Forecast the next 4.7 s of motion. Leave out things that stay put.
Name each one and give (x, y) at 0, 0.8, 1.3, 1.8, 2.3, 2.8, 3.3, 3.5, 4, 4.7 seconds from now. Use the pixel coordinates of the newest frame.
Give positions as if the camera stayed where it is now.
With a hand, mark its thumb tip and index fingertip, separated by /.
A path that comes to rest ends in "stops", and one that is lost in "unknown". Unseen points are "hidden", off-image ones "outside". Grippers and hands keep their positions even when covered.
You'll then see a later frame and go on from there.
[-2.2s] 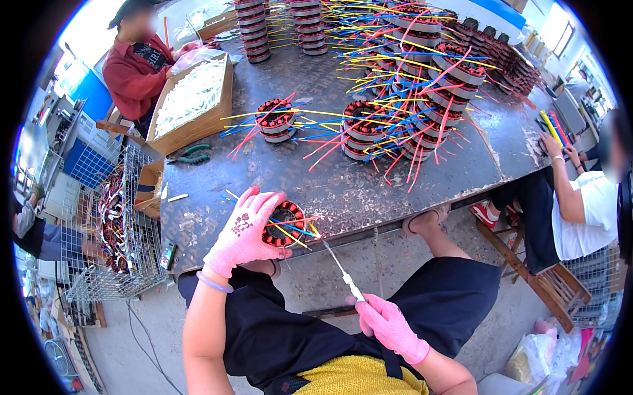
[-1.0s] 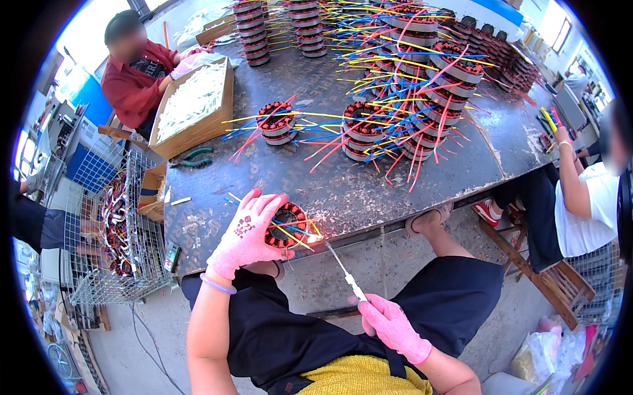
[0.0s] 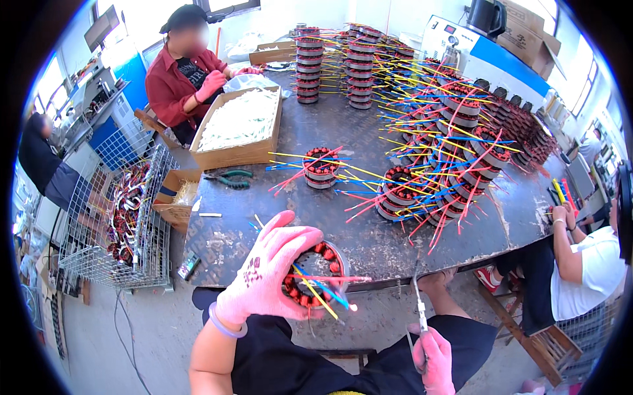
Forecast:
slim gas torch with white handle: (421, 308) (371, 317) (364, 317) stops
ring stator with coloured wires: (313, 276) (313, 266) (310, 265) stops
left hand: (316, 308)/(318, 234) (306, 291)/(324, 240) (304, 291)/(321, 240) stops
right hand: (425, 332)/(409, 330) (378, 341)/(365, 338) (373, 342)/(360, 338) (368, 341)/(355, 338) stops

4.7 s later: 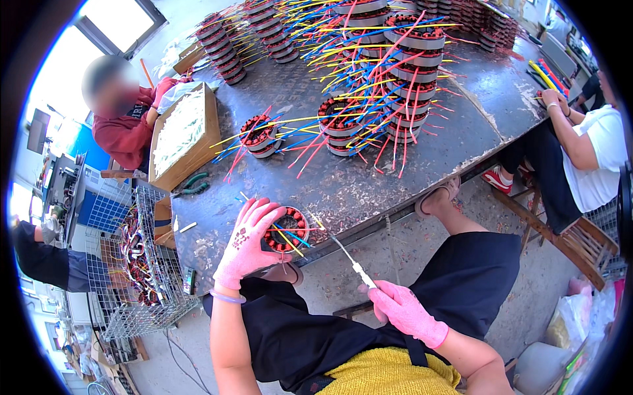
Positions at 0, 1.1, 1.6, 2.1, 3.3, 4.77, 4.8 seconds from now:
slim gas torch with white handle: (357, 268) (356, 268) (362, 265) (409, 252) (368, 268) (362, 269) (362, 269)
ring stator with coloured wires: (285, 230) hidden (286, 230) (269, 275) (289, 232) stops
right hand: (372, 292)/(360, 293) (371, 292)/(359, 293) (377, 291)/(364, 289) (421, 281)/(419, 298) (382, 291)/(370, 289) (377, 294)/(365, 291) (376, 294)/(365, 291)

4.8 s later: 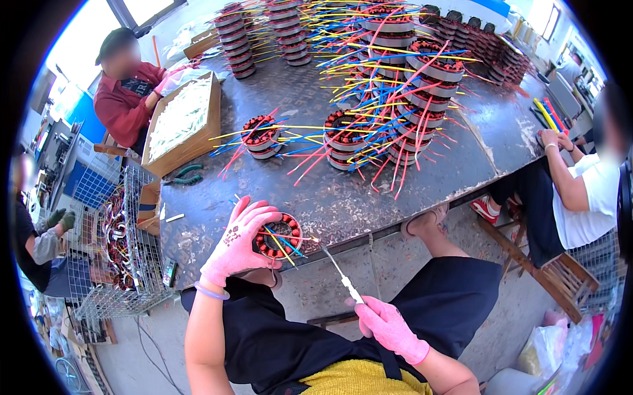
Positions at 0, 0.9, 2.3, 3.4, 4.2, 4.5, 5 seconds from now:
slim gas torch with white handle: (346, 282) (346, 281) (427, 270) (423, 272) stops
ring stator with coloured wires: (278, 236) (279, 237) (254, 122) stops
left hand: (278, 265)/(279, 217) (278, 266)/(279, 216) (265, 137)/(241, 111) (265, 138)/(247, 106) (258, 126)/(250, 108) (256, 127)/(251, 110) (263, 128)/(253, 106)
right hand: (358, 309)/(347, 305) (357, 306)/(345, 304) (433, 300)/(425, 316) (430, 302)/(416, 310) (429, 304)/(416, 315) stops

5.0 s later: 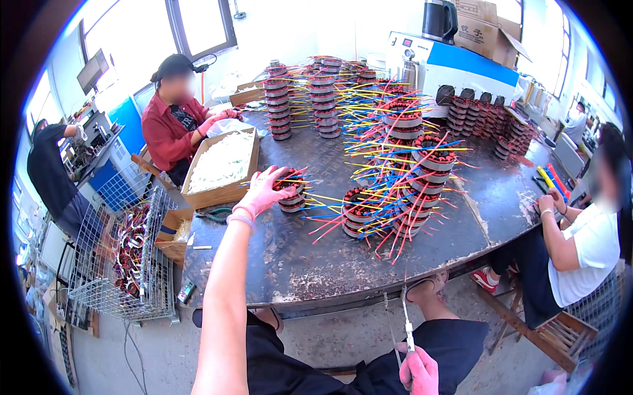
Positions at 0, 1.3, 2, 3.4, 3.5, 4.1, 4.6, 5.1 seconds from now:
slim gas torch with white handle: (408, 327) (410, 330) (373, 331) (337, 339) stops
ring stator with coloured wires: (360, 203) (358, 205) (282, 276) (288, 279) stops
left hand: (292, 191)/(286, 169) (363, 226)/(360, 181) (290, 298)/(285, 253) stops
right hand: (412, 351)/(400, 362) (413, 353)/(398, 358) (379, 357)/(368, 352) (345, 360)/(335, 359) stops

